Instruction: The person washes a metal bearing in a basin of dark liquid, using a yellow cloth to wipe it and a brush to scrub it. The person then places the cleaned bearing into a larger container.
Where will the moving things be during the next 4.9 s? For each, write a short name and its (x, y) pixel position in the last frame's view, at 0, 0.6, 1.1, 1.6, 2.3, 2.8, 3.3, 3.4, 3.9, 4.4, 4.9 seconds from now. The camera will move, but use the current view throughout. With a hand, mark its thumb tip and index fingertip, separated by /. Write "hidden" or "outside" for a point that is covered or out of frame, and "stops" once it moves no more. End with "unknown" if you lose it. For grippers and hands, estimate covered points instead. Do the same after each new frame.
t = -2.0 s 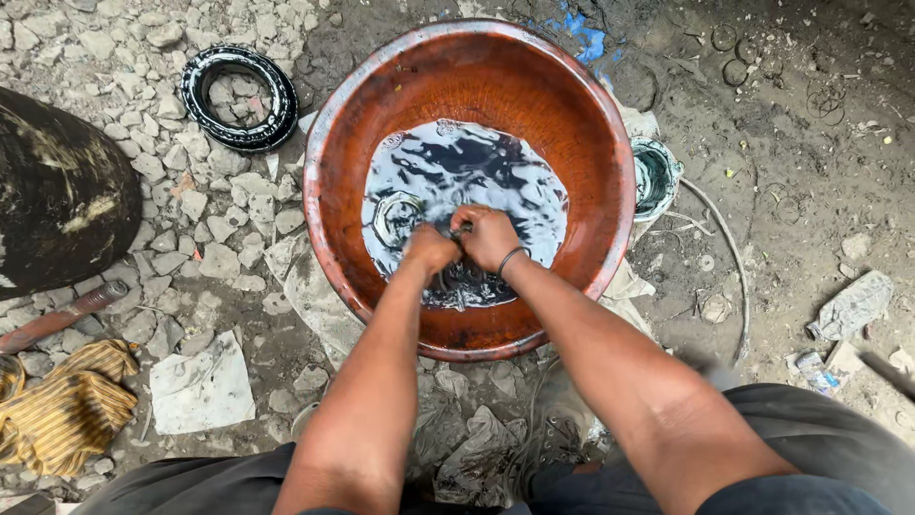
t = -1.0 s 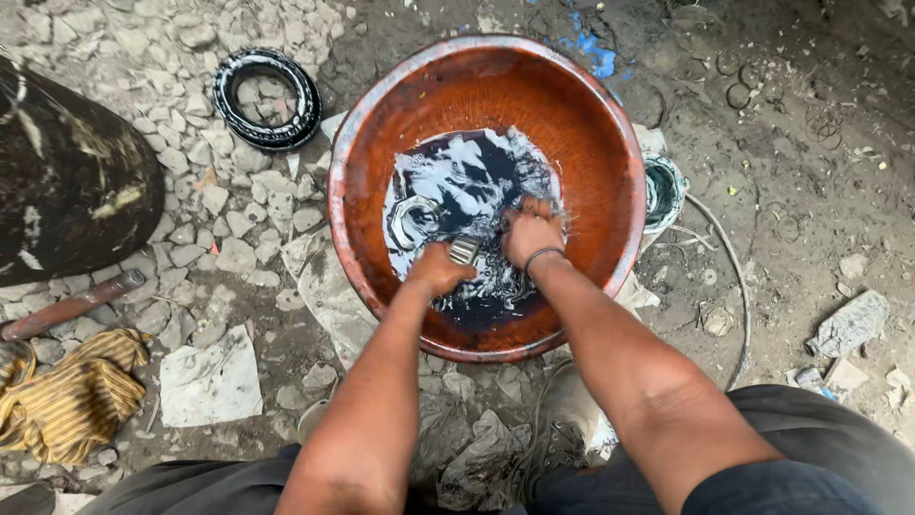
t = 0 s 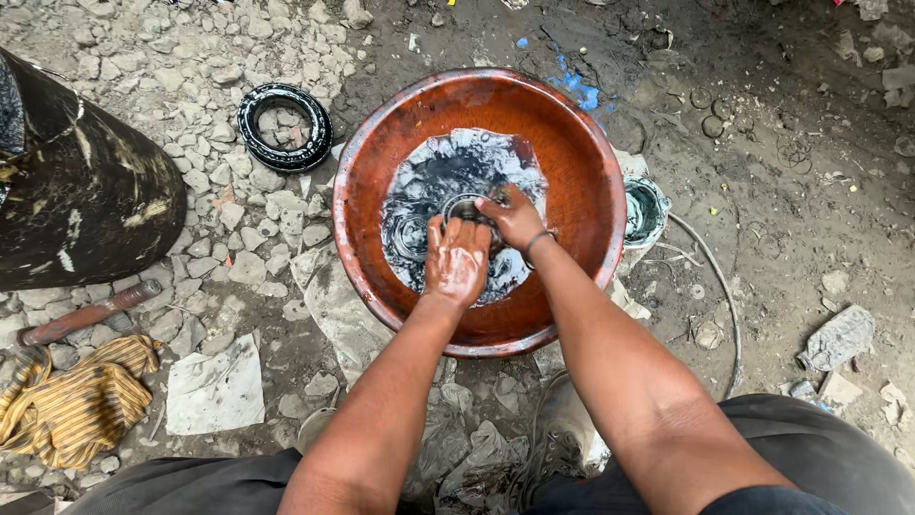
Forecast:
steel tapered roller bearing: (466, 222) (470, 234) (454, 215) (447, 210) (486, 250) (462, 235) (481, 241) (486, 253) (473, 254) (450, 243) (446, 238)
small dark soaked rag: (499, 200) (504, 227) (513, 250) (511, 260) hidden hidden hidden hidden hidden hidden (451, 214)
left hand: (477, 245)/(479, 241) (469, 233)/(458, 214) (447, 223)/(437, 201) (450, 222)/(438, 197) (479, 234)/(480, 239) (444, 201)/(462, 236) (461, 205)/(479, 242) (463, 204)/(479, 244) (453, 203)/(477, 233) (437, 198)/(458, 220) (435, 184)/(463, 211)
right hand: (478, 199)/(494, 195) (491, 214)/(486, 194) (506, 259)/(514, 238) (492, 276)/(488, 262) (480, 211)/(476, 213) (474, 198)/(468, 201) (475, 210)/(467, 215) (472, 214)/(465, 215) (466, 210)/(468, 212) (459, 205)/(462, 206) (468, 203)/(462, 201)

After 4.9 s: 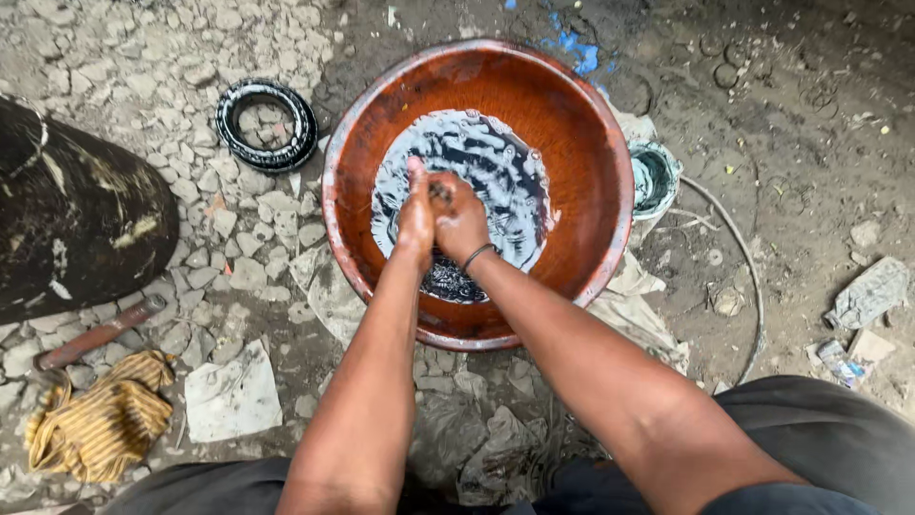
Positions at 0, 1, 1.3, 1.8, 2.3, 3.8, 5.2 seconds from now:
steel tapered roller bearing: (435, 222) (450, 260) (440, 255) (443, 265) (449, 203) (443, 200) (234, 260)
small dark soaked rag: (440, 193) hidden hidden hidden (440, 177) (486, 203) (473, 243)
left hand: (415, 165)/(452, 190) (459, 229)/(464, 241) (448, 224)/(448, 237) (452, 230)/(454, 242) (432, 183)/(444, 192) (421, 202)/(412, 178) (217, 281)/(199, 279)
right hand: (457, 180)/(451, 178) (502, 219)/(501, 199) (498, 228)/(491, 206) (492, 234)/(487, 218) (442, 166)/(446, 159) (489, 169)/(485, 179) (250, 257)/(253, 255)

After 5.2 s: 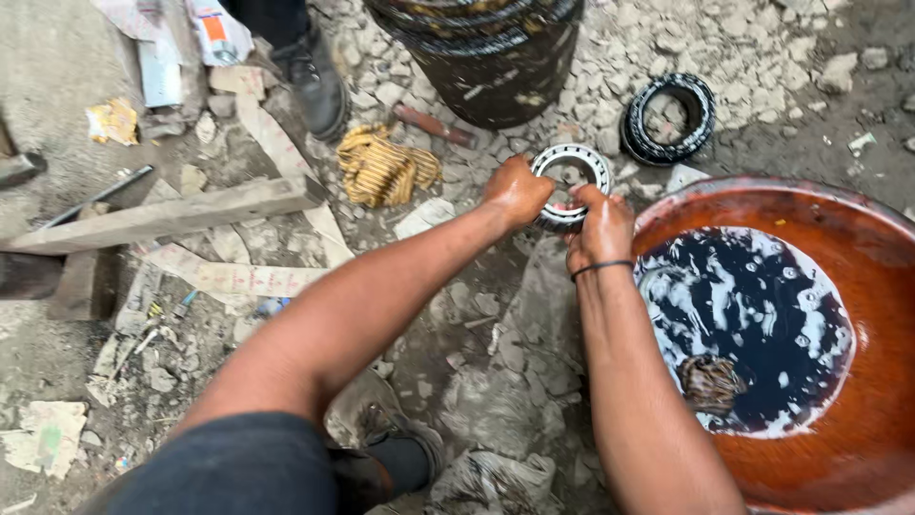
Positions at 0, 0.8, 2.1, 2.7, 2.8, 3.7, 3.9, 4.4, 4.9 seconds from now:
steel tapered roller bearing: (569, 183) (397, 222) (319, 164) (349, 186) (353, 179) (338, 190) (337, 182) (329, 180) (325, 186)
left hand: (547, 181)/(535, 168) (386, 224)/(398, 227) (310, 184)/(298, 178) (336, 184)/(345, 197) (336, 178)/(339, 194) (334, 188)/(333, 187) (325, 196)/(317, 178) (323, 196)/(321, 180) (325, 191)/(333, 189)
right hand: (580, 193)/(582, 193) (416, 221)/(424, 224) (331, 159)/(343, 154) (360, 201)/(374, 197) (359, 185)/(371, 187) (349, 190)/(365, 190) (347, 185)/(358, 167) (335, 168)/(342, 166) (338, 180)/(342, 177)

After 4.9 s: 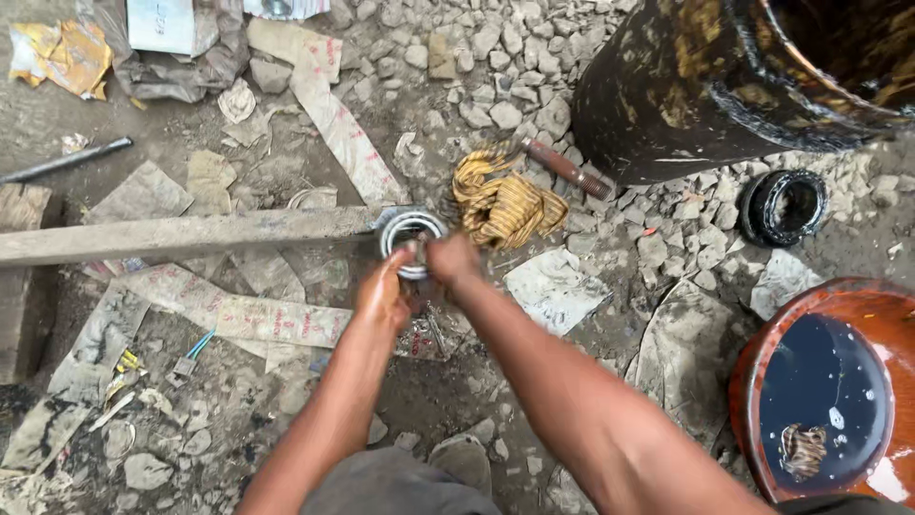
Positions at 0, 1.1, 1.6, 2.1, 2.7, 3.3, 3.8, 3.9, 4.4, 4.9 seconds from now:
steel tapered roller bearing: (413, 243) (736, 339) (678, 375) (652, 390) (710, 370) (760, 385) (749, 387) (732, 372) (687, 353) (691, 350)
small dark soaked rag: (802, 449) hidden hidden hidden (898, 417) (853, 432) (784, 415) (762, 417) (790, 410) (826, 401)
left hand: (417, 252)/(415, 244) (724, 363)/(708, 330) (696, 395)/(665, 374) (678, 384)/(659, 380) (731, 354)/(728, 363) (813, 352)/(781, 376) (776, 341)/(764, 360) (756, 335)/(746, 348) (707, 320)/(704, 328) (707, 330)/(708, 331)
right hand: (436, 239)/(437, 235) (756, 349)/(769, 343) (703, 377)/(705, 367) (698, 382)/(699, 372) (787, 366)/(781, 371) (783, 372)/(767, 361) (742, 375)/(726, 371) (721, 388)/(718, 393) (677, 405)/(676, 394) (738, 355)/(734, 362)

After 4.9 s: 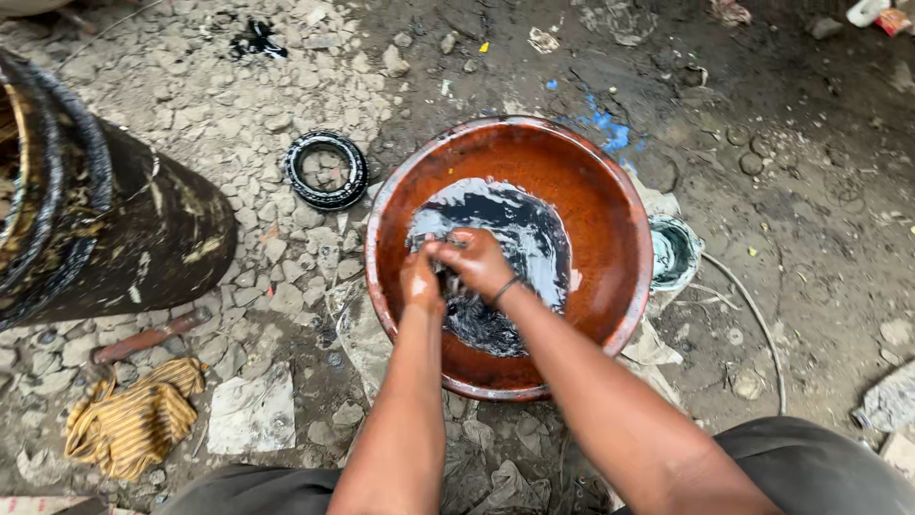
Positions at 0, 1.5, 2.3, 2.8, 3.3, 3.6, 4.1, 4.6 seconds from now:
steel tapered roller bearing: (440, 269) (454, 252) (484, 210) (488, 263) (465, 262) (464, 141) (480, 156) (483, 183)
small dark soaked rag: (453, 257) (504, 274) (512, 275) stops
left hand: (431, 244)/(435, 242) (440, 219)/(448, 234) (473, 214)/(456, 202) (475, 233)/(460, 222) (457, 237)/(450, 241) (448, 175)/(418, 154) (456, 179)/(431, 153) (466, 200)/(447, 182)
right hand: (441, 253)/(451, 255) (511, 260)/(521, 254) (493, 206)/(507, 196) (498, 231)/(505, 222) (475, 240)/(486, 226) (497, 176)/(510, 152) (500, 179)/(510, 164) (501, 187)/(510, 177)

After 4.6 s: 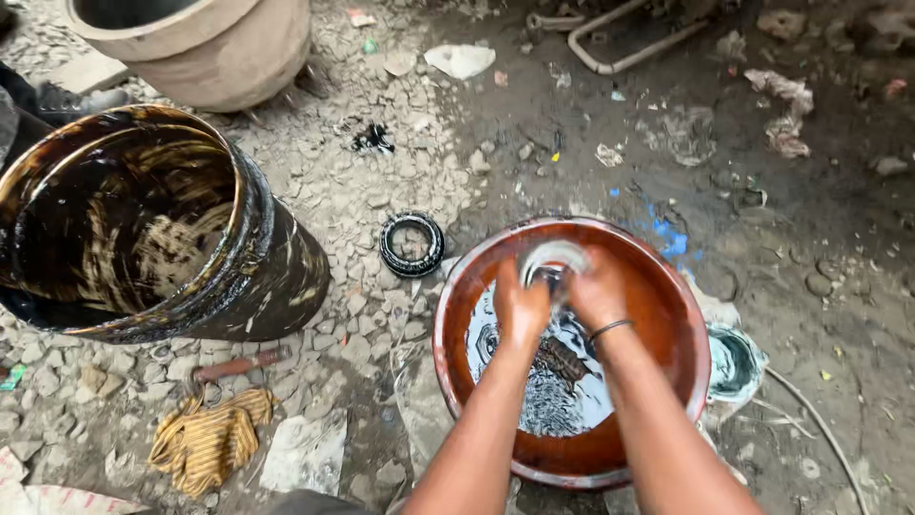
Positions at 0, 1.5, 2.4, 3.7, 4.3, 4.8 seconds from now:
orange plastic basin: (570, 352) (570, 352) (590, 304) (495, 93) (427, 39) (422, 57)
left hand: (537, 284)/(522, 266) (249, 21)/(236, 28) (465, 306)/(458, 306) (412, 148)/(405, 151) (406, 113)/(403, 118) (410, 101)/(389, 115)
right hand: (569, 278)/(577, 271) (561, 333)/(576, 319) (707, 341)/(719, 349) (611, 94)/(622, 96) (489, 18)/(493, 12) (478, 35)/(483, 28)

